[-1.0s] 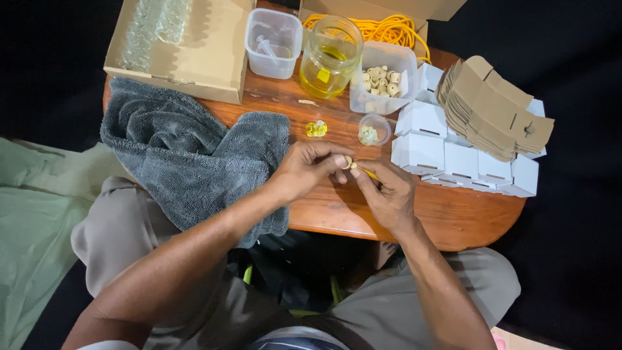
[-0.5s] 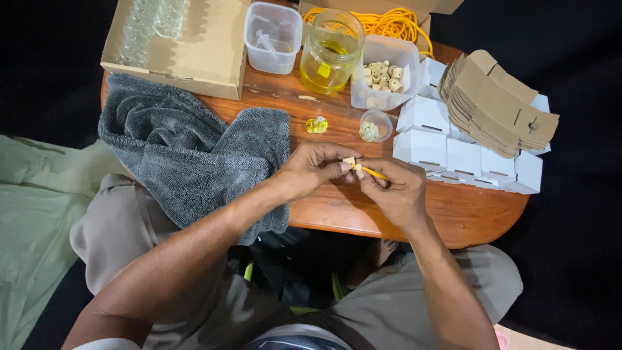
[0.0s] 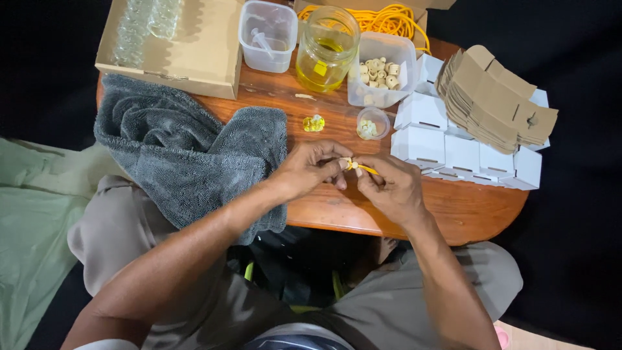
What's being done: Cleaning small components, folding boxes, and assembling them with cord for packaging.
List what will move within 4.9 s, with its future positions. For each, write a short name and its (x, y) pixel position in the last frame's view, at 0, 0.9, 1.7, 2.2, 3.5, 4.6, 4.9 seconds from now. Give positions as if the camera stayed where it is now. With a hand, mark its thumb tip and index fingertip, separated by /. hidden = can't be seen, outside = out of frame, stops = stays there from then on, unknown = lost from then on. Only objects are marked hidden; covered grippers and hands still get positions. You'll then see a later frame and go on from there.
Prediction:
wooden cap with yellow cord: (350, 164) (347, 169) (348, 164) (345, 163) (354, 162) (362, 165) (364, 165)
small glass bottle of yellow liquid: (313, 123) (313, 123) (313, 123) (313, 123) (313, 122) (344, 167) (344, 168)
left hand: (345, 166)/(354, 157) (342, 164)/(348, 165) (348, 165)/(352, 158) (345, 163)/(346, 158) (317, 131)/(306, 113) (347, 176)/(353, 165) (347, 177)/(353, 167)
right hand: (357, 170)/(355, 163) (348, 173)/(352, 172) (353, 173)/(354, 169) (347, 172)/(349, 169) (357, 167)/(355, 150) (368, 165)/(359, 158) (370, 166)/(360, 158)

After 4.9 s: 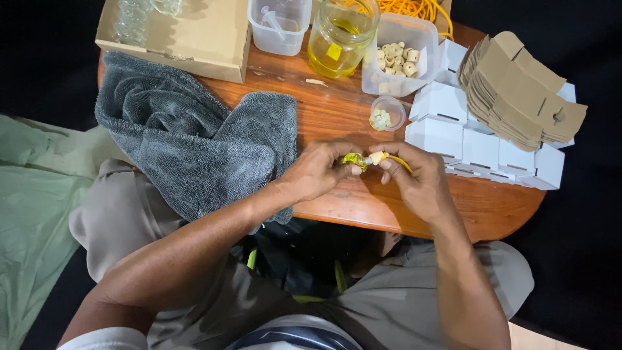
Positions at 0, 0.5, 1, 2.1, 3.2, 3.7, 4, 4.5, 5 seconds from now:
wooden cap with yellow cord: (376, 157) (380, 154) (379, 150) (366, 160) (367, 159) (367, 157) (358, 157) (364, 156) (378, 147)
small glass bottle of yellow liquid: (355, 159) (355, 159) (327, 115) (326, 119) (326, 119) (326, 119) (326, 119) (326, 119) (338, 135)
left hand: (358, 169)/(364, 159) (358, 167)/(362, 157) (329, 126)/(329, 114) (358, 170)/(368, 165) (362, 162)/(361, 151) (354, 158)/(358, 156) (359, 121)/(365, 116) (363, 77)/(370, 49) (335, 145)/(340, 130)
right hand: (383, 159)/(373, 150) (384, 153)/(373, 144) (383, 155)/(378, 141) (372, 158)/(361, 162) (375, 154)/(368, 164) (375, 153)/(368, 161) (365, 157)/(359, 156) (368, 162)/(365, 150) (381, 154)/(378, 137)

